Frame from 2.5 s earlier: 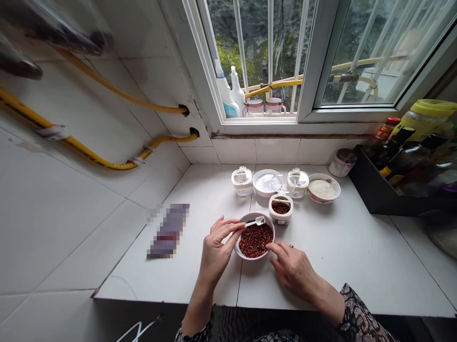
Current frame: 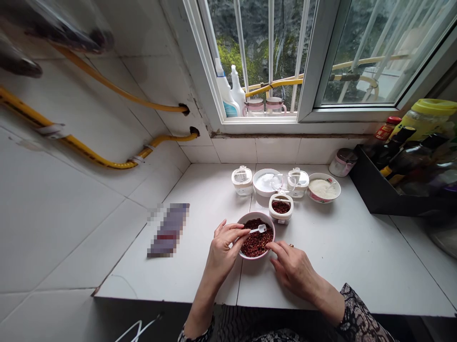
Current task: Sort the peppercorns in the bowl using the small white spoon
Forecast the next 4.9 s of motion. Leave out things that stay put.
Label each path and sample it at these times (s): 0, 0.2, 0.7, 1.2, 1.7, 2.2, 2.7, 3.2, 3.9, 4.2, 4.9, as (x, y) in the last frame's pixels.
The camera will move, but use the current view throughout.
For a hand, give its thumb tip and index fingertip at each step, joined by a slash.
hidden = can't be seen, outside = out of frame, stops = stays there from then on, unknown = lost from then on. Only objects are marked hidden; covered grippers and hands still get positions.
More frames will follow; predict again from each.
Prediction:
small white spoon: (257, 230) (259, 230) (255, 229) (268, 205) (252, 217) (258, 228) (257, 230) (256, 228) (260, 231) (255, 230) (260, 233)
left hand: (245, 234)/(251, 232) (246, 234)/(253, 231) (243, 234)/(247, 231) (254, 212)/(261, 210) (240, 223)/(246, 220) (246, 232)/(253, 230) (245, 234)/(251, 232) (243, 233)/(249, 231) (247, 234)/(254, 232) (243, 233)/(248, 231) (248, 235)/(253, 233)

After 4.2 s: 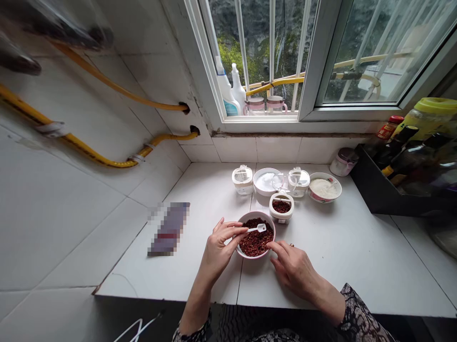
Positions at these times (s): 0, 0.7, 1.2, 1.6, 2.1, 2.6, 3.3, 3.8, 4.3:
small white spoon: (256, 229) (261, 232) (255, 220) (276, 208) (238, 227) (257, 230) (255, 232) (253, 232) (257, 232)
left hand: (243, 232)/(248, 230) (248, 234)/(253, 233) (243, 224)/(246, 221) (263, 215)/(276, 213) (226, 230)/(236, 232) (241, 237)/(257, 236) (245, 235)/(250, 232) stops

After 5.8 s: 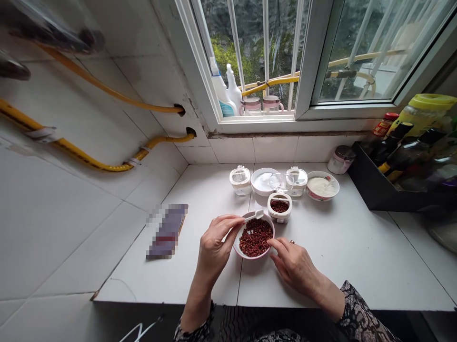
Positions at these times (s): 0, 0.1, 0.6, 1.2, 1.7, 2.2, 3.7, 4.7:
small white spoon: (252, 218) (251, 225) (255, 227) (253, 230) (254, 226) (253, 229) (248, 223) (253, 227)
left hand: (240, 225)/(246, 221) (240, 230)/(246, 227) (245, 232)/(249, 229) (243, 235)/(248, 232) (243, 233)/(245, 229) (242, 234)/(246, 231) (238, 230)/(242, 226) (243, 233)/(245, 230)

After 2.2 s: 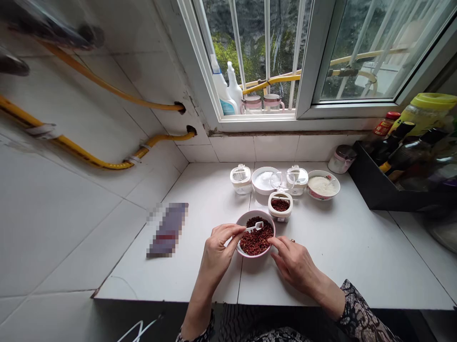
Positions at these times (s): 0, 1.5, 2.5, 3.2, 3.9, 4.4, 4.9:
small white spoon: (253, 228) (249, 222) (254, 226) (275, 206) (249, 229) (257, 229) (252, 228)
left hand: (242, 233)/(246, 230) (239, 229)/(242, 225) (244, 232)/(245, 229) (263, 213)/(273, 211) (242, 232)/(245, 230) (247, 230)/(251, 229) (242, 232)/(245, 230)

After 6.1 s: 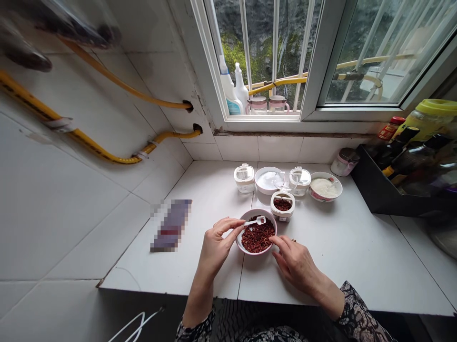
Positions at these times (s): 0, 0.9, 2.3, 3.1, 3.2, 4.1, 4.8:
small white spoon: (254, 221) (254, 222) (259, 228) (256, 211) (263, 205) (258, 225) (259, 225)
left hand: (243, 226)/(245, 224) (245, 224)/(249, 223) (250, 230)/(254, 229) (246, 216)/(248, 214) (253, 210)/(257, 207) (250, 225)/(255, 226) (249, 226)/(253, 226)

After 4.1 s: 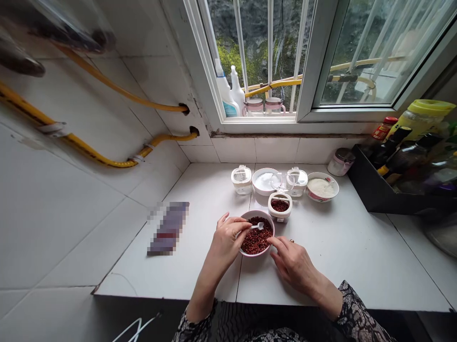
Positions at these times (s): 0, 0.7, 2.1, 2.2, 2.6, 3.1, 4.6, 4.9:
small white spoon: (256, 226) (257, 227) (253, 224) (252, 216) (275, 204) (255, 229) (254, 227) (253, 222)
left hand: (248, 226)/(253, 228) (247, 228)/(251, 228) (242, 226)/(245, 225) (242, 220)/(244, 218) (261, 210)/(273, 210) (245, 228)/(250, 229) (244, 230)/(247, 229) (242, 224)/(244, 223)

